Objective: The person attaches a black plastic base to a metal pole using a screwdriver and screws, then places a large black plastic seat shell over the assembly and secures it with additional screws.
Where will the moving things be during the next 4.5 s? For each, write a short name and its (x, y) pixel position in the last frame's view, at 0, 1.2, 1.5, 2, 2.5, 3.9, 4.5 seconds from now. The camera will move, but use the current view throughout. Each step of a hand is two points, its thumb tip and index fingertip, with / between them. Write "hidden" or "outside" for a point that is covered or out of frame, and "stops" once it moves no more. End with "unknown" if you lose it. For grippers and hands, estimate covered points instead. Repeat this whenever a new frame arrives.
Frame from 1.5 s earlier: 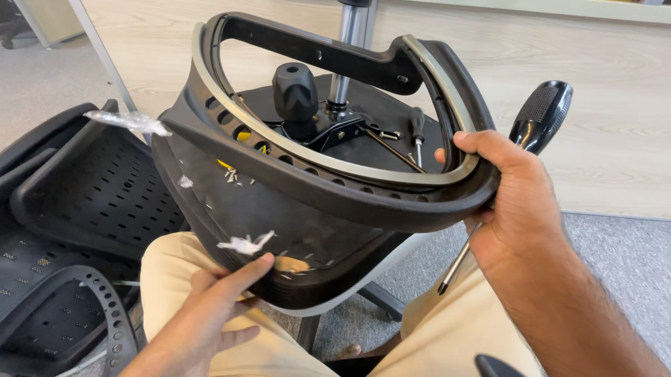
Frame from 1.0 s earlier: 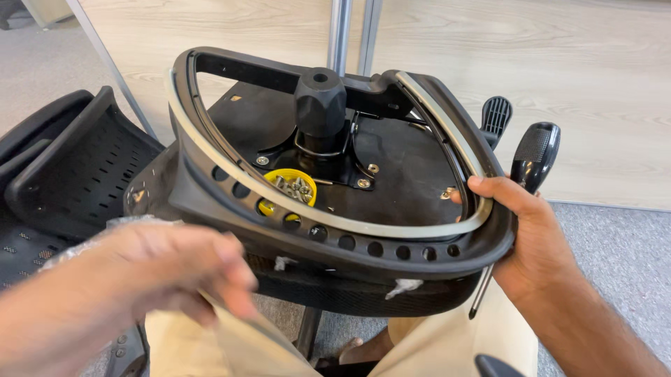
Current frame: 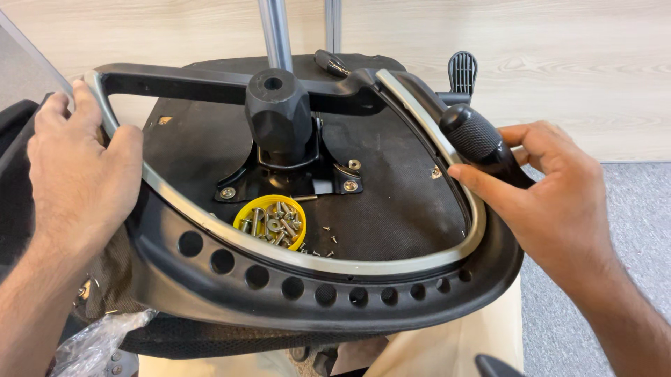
black plastic armrest frame with silver trim: (312, 283) (300, 292) (301, 291) (295, 289) (297, 286) (270, 281) (270, 276)
large black-handled screwdriver: (495, 155) (465, 129) (459, 125) (405, 78) (449, 115) (487, 174) (486, 172)
left hand: (129, 134)/(72, 83) (119, 96)/(104, 80) (107, 78)/(111, 89) (99, 69)/(103, 87) (199, 112)/(190, 98) (469, 253)/(448, 262) (468, 258)/(446, 268)
right hand: (466, 174)/(487, 149) (436, 154)/(437, 158) (430, 148)/(430, 154) (377, 103)/(384, 116) (428, 153)/(427, 149) (452, 201)/(456, 186) (456, 199)/(457, 188)

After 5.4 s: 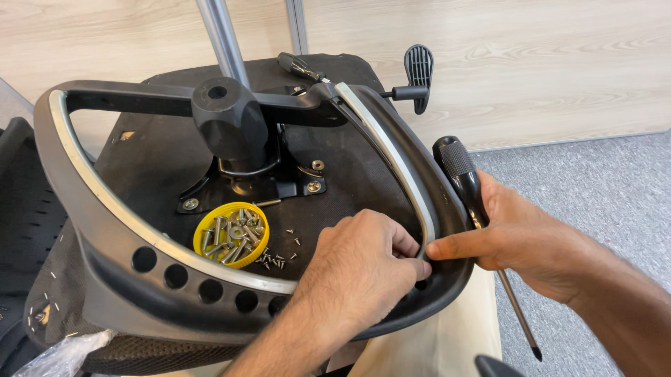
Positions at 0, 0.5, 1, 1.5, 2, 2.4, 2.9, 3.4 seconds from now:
black plastic armrest frame with silver trim: (231, 293) (294, 300) (269, 303) (272, 306) (271, 306) (270, 305) (271, 318) (259, 310)
large black-handled screwdriver: (470, 199) (442, 139) (403, 103) (400, 101) (402, 102) (399, 92) (393, 162) (396, 244)
left hand: (429, 272)/(416, 272) (392, 161)/(391, 158) (345, 89)/(351, 102) (339, 91)/(347, 104) (347, 94)/(351, 107) (336, 105)/(341, 122) (296, 373)/(297, 263) (252, 331)/(290, 267)
right hand: (433, 246)/(453, 209) (412, 157)/(409, 152) (380, 131)/(387, 140) (381, 135)/(388, 141) (379, 133)/(386, 141) (399, 126)/(398, 91) (362, 190)/(376, 194) (369, 295)/(387, 262)

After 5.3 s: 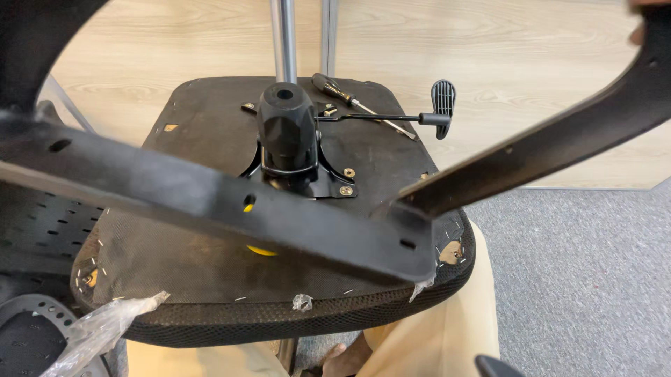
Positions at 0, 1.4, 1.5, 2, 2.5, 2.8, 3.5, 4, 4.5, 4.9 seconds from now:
black plastic armrest frame with silver trim: (273, 215) (260, 83) (260, 82) (241, 94) (241, 94) (241, 94) (241, 94) (241, 94) (237, 91) (245, 93)
large black-handled screwdriver: hidden hidden hidden (424, 225) (406, 219) (404, 238) stops
small metal screw: hidden hidden hidden hidden hidden hidden (364, 189) (375, 189) (381, 193) (384, 197)
left hand: (140, 60)/(131, 27) (122, 136)/(101, 104) (111, 127)/(95, 115) (316, 247)/(333, 237) (315, 242)/(319, 234) (324, 240)/(323, 229) (356, 189)/(365, 199) (362, 193)/(366, 188) (379, 202)/(383, 214) (385, 203)/(386, 194)
right hand: (599, 52)/(605, 33) (398, 46)/(415, 48) (443, 45)/(454, 56) (405, 193)/(404, 182) (390, 230)/(396, 207) (393, 242)/(396, 220) (377, 200)/(377, 182) (392, 200)/(389, 190) (394, 205)/(396, 198) (401, 203)/(400, 203)

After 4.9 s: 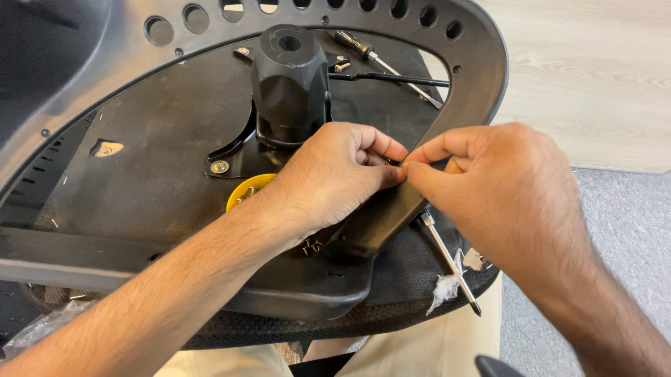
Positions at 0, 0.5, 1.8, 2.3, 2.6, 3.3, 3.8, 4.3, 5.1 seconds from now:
black plastic armrest frame with silver trim: (250, 21) (256, 29) (250, 29) (244, 24) (235, 22) (251, 23) (265, 3) (245, 16) (436, 133)
left hand: (405, 173)/(406, 163) (403, 179)/(397, 170) (400, 176)/(393, 172) (393, 161)/(390, 159) (390, 158)/(391, 166) (394, 160)/(394, 174) (396, 176)/(394, 192) (396, 182)/(410, 174) (216, 339)/(219, 321)
right hand: (423, 174)/(421, 174) (426, 170)/(431, 171) (427, 162)/(438, 157) (448, 150)/(434, 154) (464, 138)/(425, 142) (449, 70)/(427, 76) (460, 88)/(446, 100) (372, 31)/(371, 45) (463, 67)/(430, 78)

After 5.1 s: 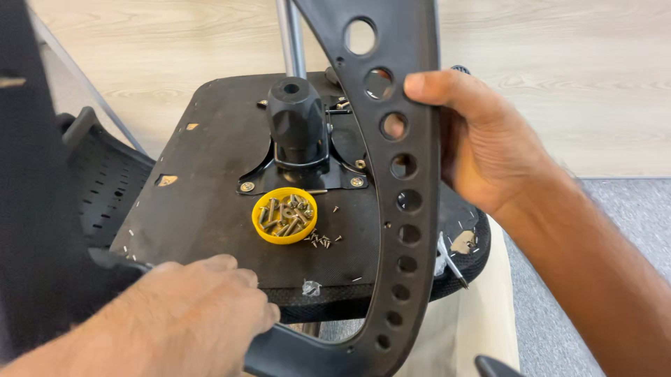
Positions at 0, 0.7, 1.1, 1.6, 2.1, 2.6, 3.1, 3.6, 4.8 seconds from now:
black plastic armrest frame with silver trim: (398, 147) (343, 269) (299, 286) (299, 292) (305, 295) (323, 300) (324, 325) (322, 332) (316, 327)
large black-handled screwdriver: (442, 246) (442, 246) (442, 246) (442, 246) (430, 173) (416, 85) (42, 173) (24, 179) (43, 178)
small metal screw: hidden hidden hidden hidden (120, 256) (120, 256) (175, 257) stops
left hand: (235, 352)/(237, 337) (121, 277)/(133, 302) (107, 252)/(118, 286) (112, 257)/(144, 257) (107, 261)/(110, 239) (147, 275)/(133, 247) (189, 275)/(172, 265) (183, 272)/(168, 274) (186, 274)/(162, 277)
right hand: (416, 92)/(396, 103) (417, 191)/(404, 189) (388, 224)/(390, 232) (412, 245)/(410, 209) (404, 209)/(415, 203) (477, 49)/(447, 41) (118, 141)/(129, 105) (100, 190)/(97, 155) (117, 184)/(104, 170)

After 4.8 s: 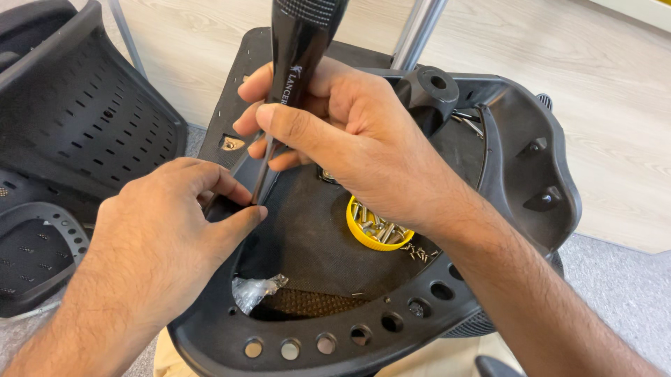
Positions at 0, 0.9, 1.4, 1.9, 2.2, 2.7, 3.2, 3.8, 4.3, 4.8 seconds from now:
black plastic armrest frame with silver trim: (375, 327) (371, 326) (373, 323) (366, 322) (360, 319) (361, 323) (359, 321) (356, 322) (354, 318) (352, 319)
large black-handled screwdriver: (287, 89) (289, 88) (308, 71) (330, 128) (287, 158) (326, 81) (307, 74) (297, 60) (267, 66) (278, 70)
small metal screw: (255, 205) (251, 191) stops
left hand: (257, 225)/(227, 217) (252, 237)/(231, 173) (253, 236)/(224, 180) (257, 218)/(220, 186) (243, 203)/(237, 191) (237, 197)/(242, 197) (236, 196)/(240, 192) (238, 196)/(241, 191) (236, 196)/(244, 189) (232, 202)/(236, 198)
right hand: (267, 112)/(242, 88) (257, 121)/(259, 92) (282, 73)/(268, 76) (299, 134)/(304, 152) (266, 176)/(262, 188) (322, 53)/(306, 37) (296, 45)/(287, 28) (272, 60)/(262, 28) (229, 102)/(246, 58) (245, 106)/(266, 83)

